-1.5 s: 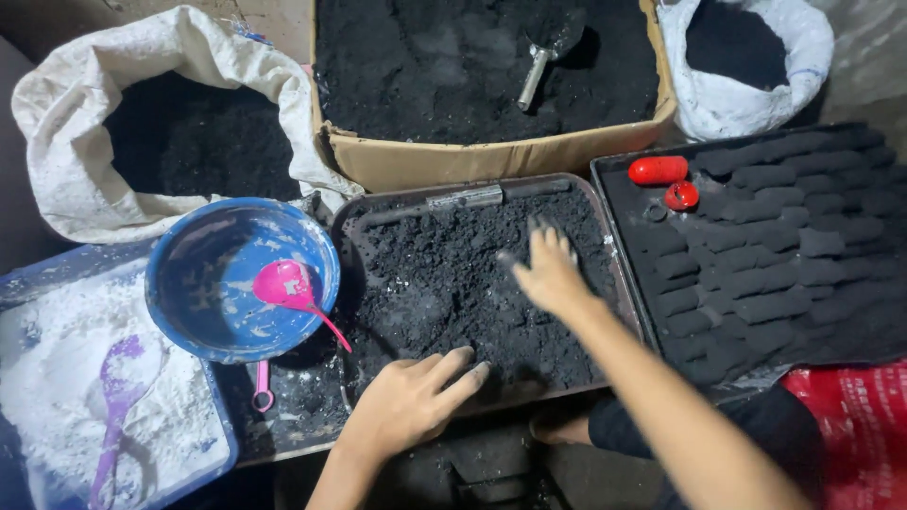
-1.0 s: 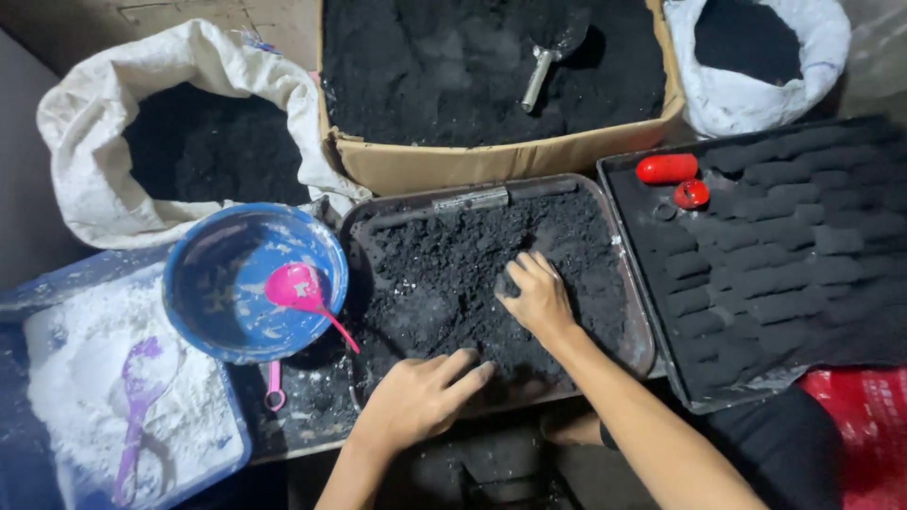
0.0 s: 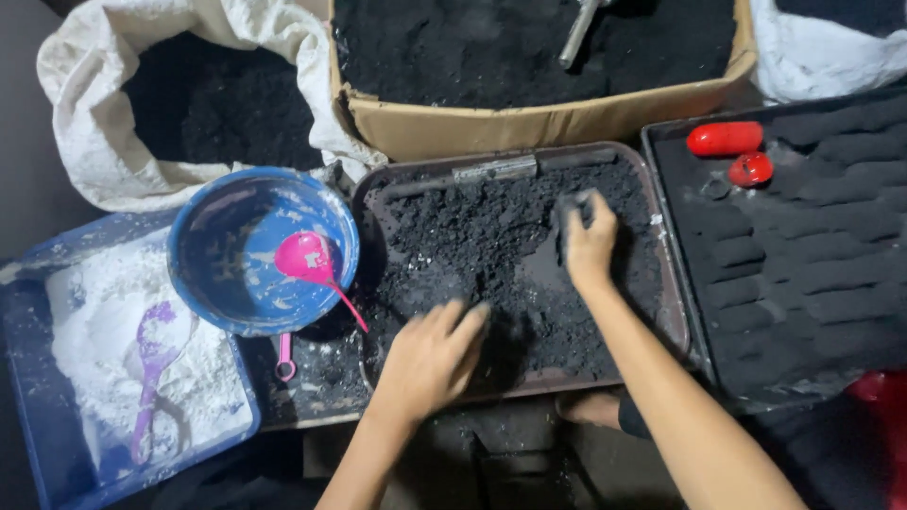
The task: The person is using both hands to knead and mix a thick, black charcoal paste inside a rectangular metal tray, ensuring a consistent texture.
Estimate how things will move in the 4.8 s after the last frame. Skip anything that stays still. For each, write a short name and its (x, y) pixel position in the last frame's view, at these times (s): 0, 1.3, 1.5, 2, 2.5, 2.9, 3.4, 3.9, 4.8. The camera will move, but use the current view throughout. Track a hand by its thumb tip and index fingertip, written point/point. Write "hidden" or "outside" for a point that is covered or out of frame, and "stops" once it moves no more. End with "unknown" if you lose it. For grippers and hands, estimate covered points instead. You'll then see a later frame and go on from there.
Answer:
left hand: (475, 341)/(482, 307) (487, 280)/(462, 246) (481, 290)/(459, 253) (471, 343)/(464, 287) (470, 353)/(479, 303) (465, 364)/(489, 326) (466, 366)/(491, 328) (473, 394)/(510, 346) (455, 364)/(483, 326)
right hand: (570, 204)/(571, 207) (486, 320)/(484, 265) (490, 295)/(482, 275) (506, 282)/(510, 268) (531, 227)/(541, 216) (541, 331)/(540, 290) (497, 270)/(510, 270) (521, 207)/(527, 225) (521, 247)/(540, 246)

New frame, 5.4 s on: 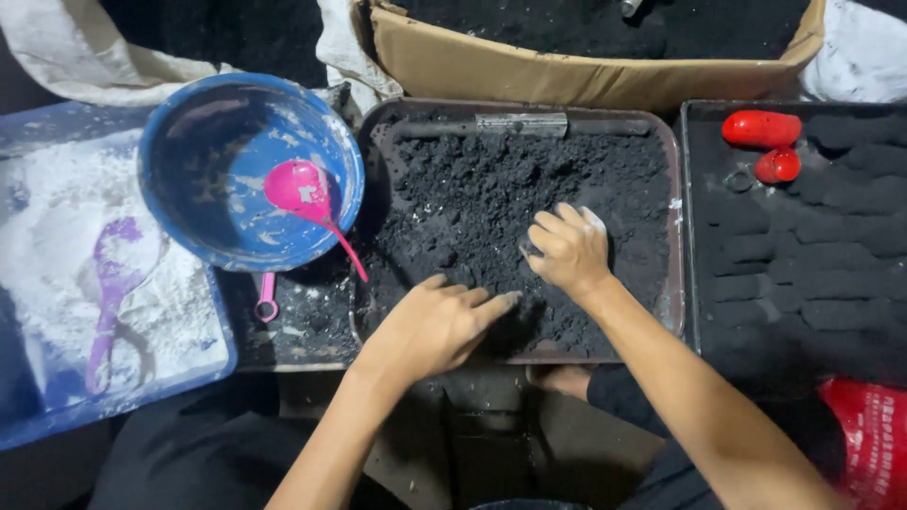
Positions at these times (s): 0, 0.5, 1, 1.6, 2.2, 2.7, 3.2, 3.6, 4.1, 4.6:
left hand: (480, 333)/(507, 304) (469, 336)/(487, 312) (468, 320)/(476, 298) (462, 324)/(465, 305) (470, 324)/(475, 312) (465, 322)/(479, 301) (452, 313)/(474, 289) (481, 281)/(476, 220) (501, 256)/(458, 204) (509, 244)/(491, 201)
right hand: (527, 246)/(544, 248) (551, 182)/(563, 185) (537, 278)/(531, 244) (506, 270)/(506, 247) (485, 304)/(523, 235) (507, 257)/(513, 235) (533, 184)/(551, 196) (579, 265)/(596, 215) (494, 272)/(552, 184) (515, 270)/(517, 224)

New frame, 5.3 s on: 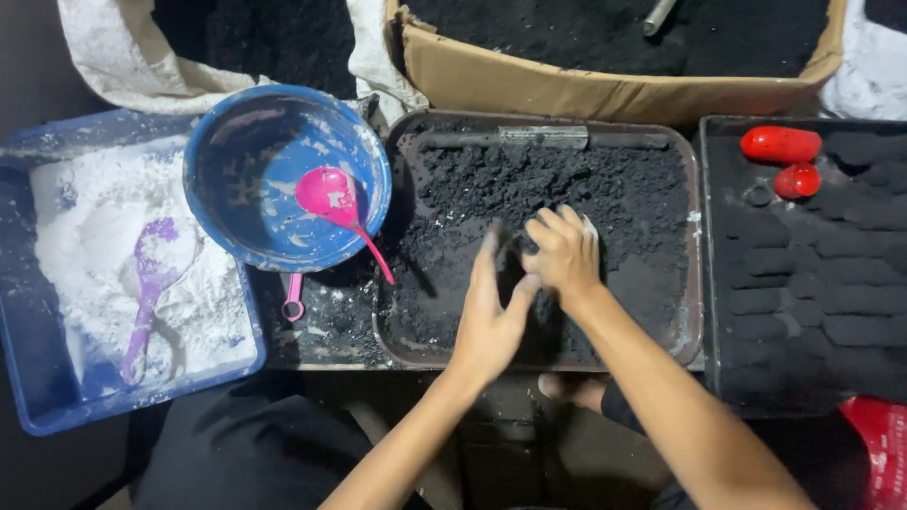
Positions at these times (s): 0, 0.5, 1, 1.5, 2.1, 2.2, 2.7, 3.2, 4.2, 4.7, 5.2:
black charcoal paste: (541, 238) (553, 235) (555, 240) (553, 239) (555, 228) (557, 229) (564, 234) (571, 228) (574, 235) (594, 240) (580, 231)
left hand: (538, 278)/(495, 229) (557, 306)/(564, 273) (554, 314)/(563, 287) (552, 313)/(557, 298) (520, 305)/(524, 278) (494, 313)/(493, 272) (491, 282)/(414, 244) (484, 239)/(462, 193) (547, 222)/(547, 184) (591, 259)/(562, 197) (542, 325)/(534, 283)
right hand: (518, 249)/(533, 235) (530, 213)/(543, 213) (575, 310)/(571, 265) (532, 265)/(543, 267) (527, 223)/(539, 217) (530, 219)/(542, 217) (533, 212)/(553, 225) (538, 207)/(556, 227) (549, 217)/(558, 225) (642, 189)/(668, 159) (521, 190)/(613, 145)

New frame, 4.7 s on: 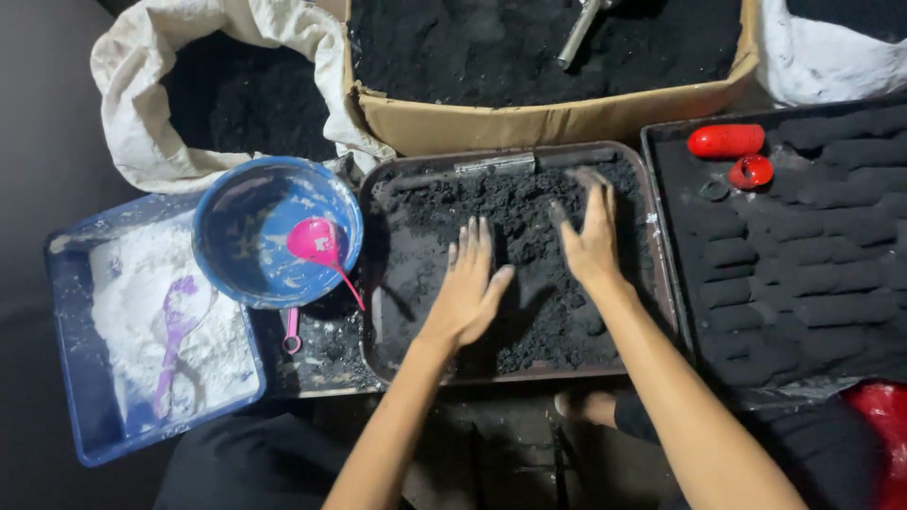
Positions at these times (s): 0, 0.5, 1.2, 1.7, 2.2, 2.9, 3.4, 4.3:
black charcoal paste: (522, 255) (519, 250) (508, 250) (491, 266) (498, 262) (510, 253) stops
left hand: (512, 270)/(486, 222) (470, 331)/(463, 297) (460, 288)/(455, 259) (447, 293)/(446, 256) (448, 297)/(448, 257) (463, 336)/(470, 301) (442, 316)/(450, 286) (448, 320)/(457, 280)
right hand: (557, 206)/(575, 178) (461, 223)/(534, 173) (486, 229)/(501, 221) (499, 259)/(523, 226) (519, 239)/(537, 228) (507, 262)/(524, 270) (532, 217)/(542, 232) (520, 268)/(539, 236)

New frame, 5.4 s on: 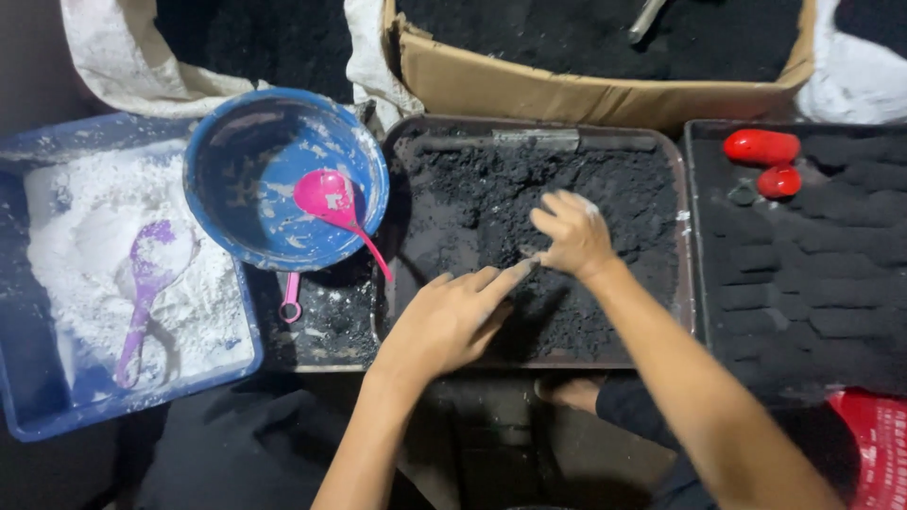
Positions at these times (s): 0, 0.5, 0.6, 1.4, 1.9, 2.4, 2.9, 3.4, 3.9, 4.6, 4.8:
left hand: (503, 312)/(524, 268) (511, 305)/(549, 268) (511, 311)/(551, 275) (518, 326)/(564, 298) (551, 339)/(591, 310) (556, 341)/(599, 321) (531, 319)/(565, 288) (514, 312)/(524, 304) (476, 288)/(483, 277) (470, 298)/(481, 281) (483, 314)/(487, 284)
right hand: (521, 260)/(536, 221) (530, 184)/(551, 183) (542, 172)/(553, 176) (527, 228)/(537, 214) (521, 228)/(544, 235) (519, 209)/(538, 218) (529, 192)/(542, 198) (465, 205)/(502, 158) (480, 221)/(492, 202) (542, 279)/(549, 244) (541, 286)/(549, 272)

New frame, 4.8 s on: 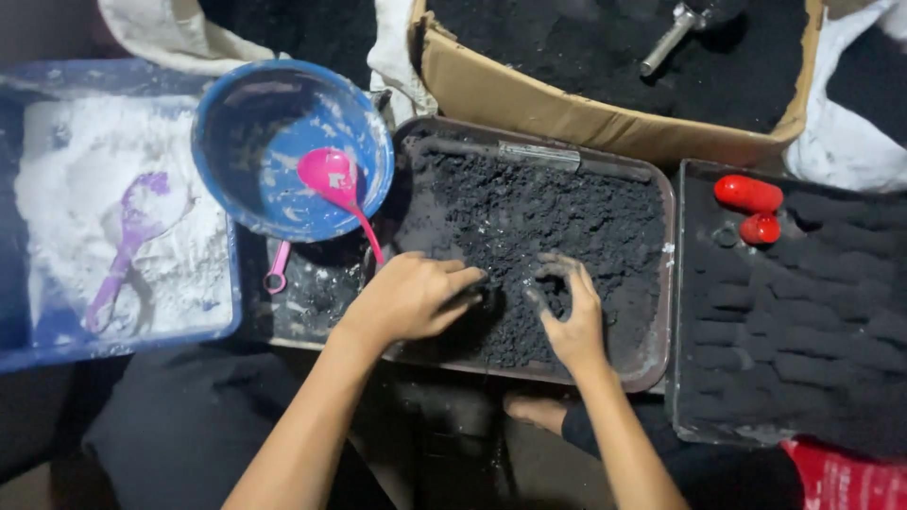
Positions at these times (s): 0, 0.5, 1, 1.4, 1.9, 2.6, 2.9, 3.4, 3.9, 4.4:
black charcoal paste: (539, 252) (555, 299) (547, 292) (548, 244) (543, 245) (540, 246) (536, 244) (542, 249) (537, 256) (527, 251)
left hand: (471, 305)/(479, 278) (620, 230)/(591, 219) (661, 191)/(645, 176) (521, 316)/(532, 282) (499, 297)/(505, 277) (471, 333)/(482, 305) (472, 339)/(488, 315) (449, 343)/(468, 316) (455, 342)/(468, 315) (448, 348)/(466, 318)
right hand: (529, 289)/(538, 276) (541, 288)/(565, 268) (544, 279)/(563, 260) (531, 278)/(547, 260) (543, 250)/(541, 259) (525, 208)/(534, 227) (558, 195)/(563, 202) (530, 295)/(530, 283) (551, 281)/(556, 255) (489, 339)/(517, 294)

